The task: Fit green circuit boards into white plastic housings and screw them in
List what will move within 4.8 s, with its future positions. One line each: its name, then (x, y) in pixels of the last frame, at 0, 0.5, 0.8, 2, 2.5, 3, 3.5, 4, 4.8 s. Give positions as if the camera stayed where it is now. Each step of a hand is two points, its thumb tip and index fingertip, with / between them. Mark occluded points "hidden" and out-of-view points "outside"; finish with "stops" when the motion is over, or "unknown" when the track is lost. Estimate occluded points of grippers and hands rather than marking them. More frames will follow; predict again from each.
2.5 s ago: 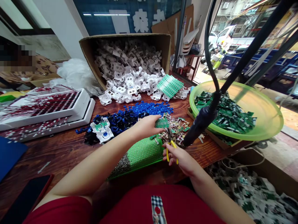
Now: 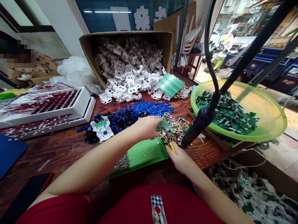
yellow-handled pliers: (170, 142) (175, 138) (170, 141) (178, 139) (177, 138) (176, 138) (173, 140) (173, 141) (193, 167)
green circuit board strip: hidden hidden hidden hidden (153, 118) (150, 120) (153, 115) (154, 97) (153, 100)
left hand: (161, 133)/(163, 124) (166, 130)/(166, 118) (167, 133)/(164, 119) (170, 135)/(169, 111) (147, 122)/(147, 119) (141, 124)/(145, 120) (145, 113)/(146, 112) (150, 80)/(150, 80) (137, 85)/(139, 90)
right hand: (166, 146)/(170, 152) (175, 141)/(170, 150) (167, 146)/(164, 150) (178, 139)/(168, 141) (181, 138)/(169, 142) (176, 141)/(168, 142) (169, 147)/(165, 145) (167, 148)/(165, 144) (182, 175)/(179, 157)

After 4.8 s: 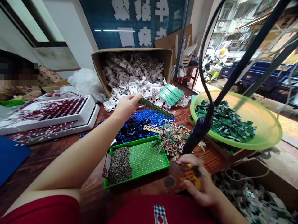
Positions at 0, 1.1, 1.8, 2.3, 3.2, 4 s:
yellow-handled pliers: (196, 173) (169, 123) (169, 123) (170, 123) (170, 122) (186, 125)
green circuit board strip: (156, 108) (146, 123) (144, 124) (144, 126) (146, 127) (153, 127)
left hand: (143, 95)/(144, 99) (131, 133)/(131, 133) (128, 133)/(129, 133) (129, 133)/(130, 132) (133, 138)/(137, 134) (139, 134)/(140, 132)
right hand: (185, 181)/(181, 162) (170, 126)/(168, 131) (169, 128)/(168, 130) (171, 126)/(170, 132) (169, 126)/(170, 127) (181, 131)/(184, 129)

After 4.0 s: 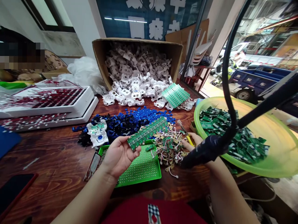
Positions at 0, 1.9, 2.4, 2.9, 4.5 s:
yellow-handled pliers: (187, 134) (183, 141) (183, 141) (186, 140) (185, 145)
green circuit board strip: (148, 133) (158, 134) (159, 136) (160, 137) (165, 137)
left hand: (131, 140)/(132, 138) (142, 139)/(144, 137) (146, 139)/(149, 140) (148, 139)/(149, 138) (155, 137)/(159, 137)
right hand: (180, 142)/(183, 138) (180, 142)/(176, 145) (179, 148)/(180, 149) (181, 141)/(177, 140) (185, 147)/(183, 150)

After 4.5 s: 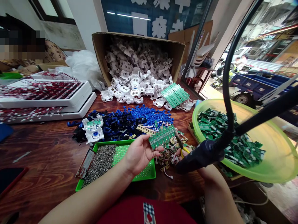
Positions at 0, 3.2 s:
left hand: (151, 136)/(156, 136) (157, 140)/(160, 140)

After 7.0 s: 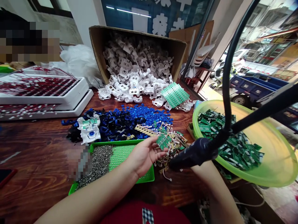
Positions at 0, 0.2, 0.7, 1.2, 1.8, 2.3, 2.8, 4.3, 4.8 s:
yellow-handled pliers: (183, 144) (179, 145) (177, 149) (175, 149) (173, 147) (179, 145) (183, 146) (183, 141) (182, 144)
green circuit board strip: (163, 141) (163, 139) (162, 138) (159, 138) (159, 138) (165, 134) (173, 131) (176, 128) (174, 129)
left hand: (158, 139)/(159, 139) (157, 138)/(159, 138) (158, 136)/(158, 136) (155, 136)/(157, 136) (155, 136)/(155, 136) (162, 134)/(163, 134) (171, 128)/(173, 127) (173, 123)/(174, 125) (174, 136)/(176, 131)
right hand: (187, 157)/(184, 148) (181, 158)/(178, 153) (176, 159)/(172, 154) (172, 154)/(170, 149) (174, 151)/(174, 144) (181, 157)/(177, 151) (181, 155)/(178, 150) (180, 146)/(177, 146) unknown

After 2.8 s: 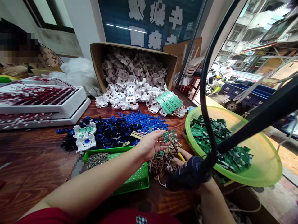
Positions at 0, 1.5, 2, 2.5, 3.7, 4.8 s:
yellow-handled pliers: (177, 151) (177, 146) (176, 149) (175, 151) hidden (199, 176)
green circuit board strip: (166, 136) (169, 133) (167, 134) (165, 135) (173, 141) hidden
left hand: (164, 133)/(167, 132) (166, 129)/(168, 131) (167, 141)/(169, 136) (166, 141)/(164, 141) (171, 146)/(174, 144) (137, 136)/(139, 134)
right hand: (175, 160)/(173, 155) (174, 151)/(171, 151) unknown

